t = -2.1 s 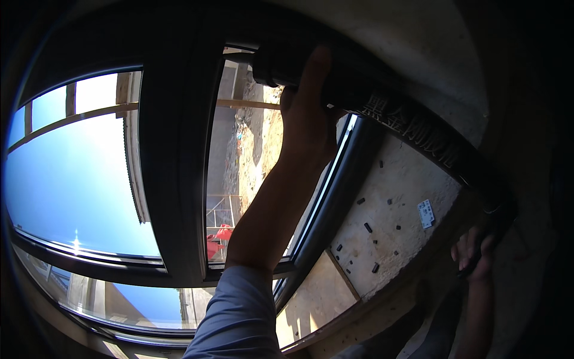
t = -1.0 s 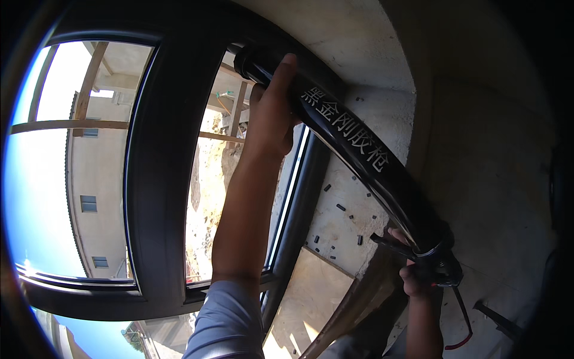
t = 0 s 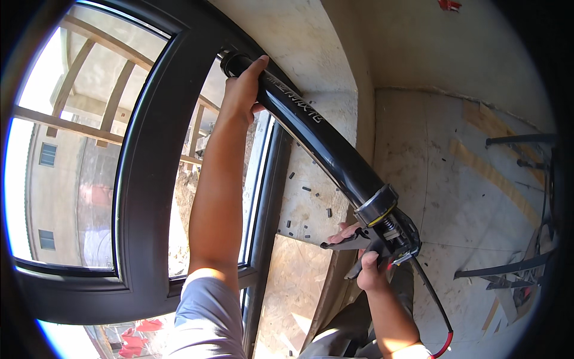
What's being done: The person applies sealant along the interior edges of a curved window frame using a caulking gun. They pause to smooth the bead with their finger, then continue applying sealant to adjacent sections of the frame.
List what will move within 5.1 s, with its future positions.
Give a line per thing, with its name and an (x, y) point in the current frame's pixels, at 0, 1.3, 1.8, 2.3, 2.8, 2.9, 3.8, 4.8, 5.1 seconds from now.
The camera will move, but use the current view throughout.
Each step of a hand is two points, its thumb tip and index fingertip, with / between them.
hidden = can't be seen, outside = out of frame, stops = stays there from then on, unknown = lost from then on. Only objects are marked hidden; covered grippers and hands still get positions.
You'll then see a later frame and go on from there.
black caulking gun: (323, 144) (339, 171) (348, 161) (359, 133) (354, 75) (352, 73) (341, 75) (330, 94) (348, 166)
left hand: (266, 59)/(266, 76) (308, 109)/(295, 120) (308, 112)/(311, 123) (314, 100)/(304, 121) (302, 82)/(313, 90) (301, 82)/(312, 89) (293, 90)/(308, 97) (285, 120)/(301, 128) (286, 189)/(304, 194)
right hand: (366, 260)/(346, 231) (369, 252)/(360, 248) (375, 239)/(370, 237) (426, 190)/(425, 170) (440, 64)/(426, 97) (438, 58)/(427, 96) (426, 31)/(433, 91) (420, 22)/(432, 92) unknown

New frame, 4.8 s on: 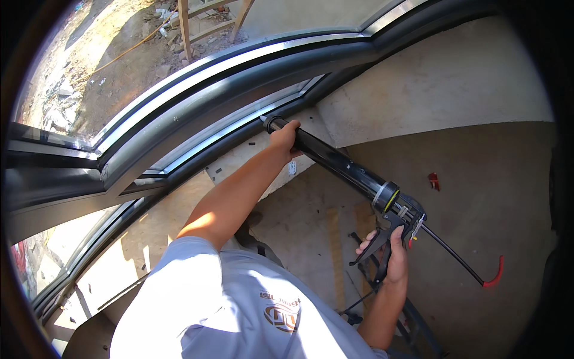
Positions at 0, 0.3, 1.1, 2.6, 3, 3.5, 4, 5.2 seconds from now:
black caulking gun: (343, 168) (318, 216) (363, 185) (351, 164) (342, 168) (320, 179) (314, 241) (151, 255)
left hand: (298, 123)/(294, 132) (255, 163)/(256, 172) (318, 138)/(311, 146) (311, 122)/(308, 133) (304, 124)/(302, 135) (269, 138)/(269, 149) (230, 202)/(237, 207) (120, 259)/(128, 255)
right hand: (401, 227)/(373, 234) (414, 269)/(362, 255) (400, 248)/(377, 241) (392, 242)/(366, 239) (391, 246)/(363, 245) (386, 242)/(357, 245) (390, 263)/(353, 257) (195, 247)/(212, 250)

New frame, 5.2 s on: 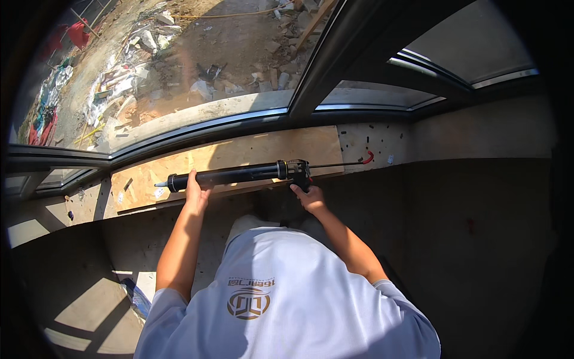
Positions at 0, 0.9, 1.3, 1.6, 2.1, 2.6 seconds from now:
black caulking gun: (247, 173) (226, 165) stops
small blue spray bottle: hidden hidden hidden hidden (220, 273) (149, 281)
left hand: (193, 168)/(201, 171) (244, 252)/(243, 245) (259, 247)/(257, 240) (257, 270)/(256, 265) (188, 266)/(199, 257) (130, 280)/(139, 268)
right hand: (292, 187)/(301, 198) (321, 199)/(325, 200) (340, 209)/(343, 209) (338, 205)/(341, 204) (267, 237)/(267, 234) (164, 293)/(160, 282)

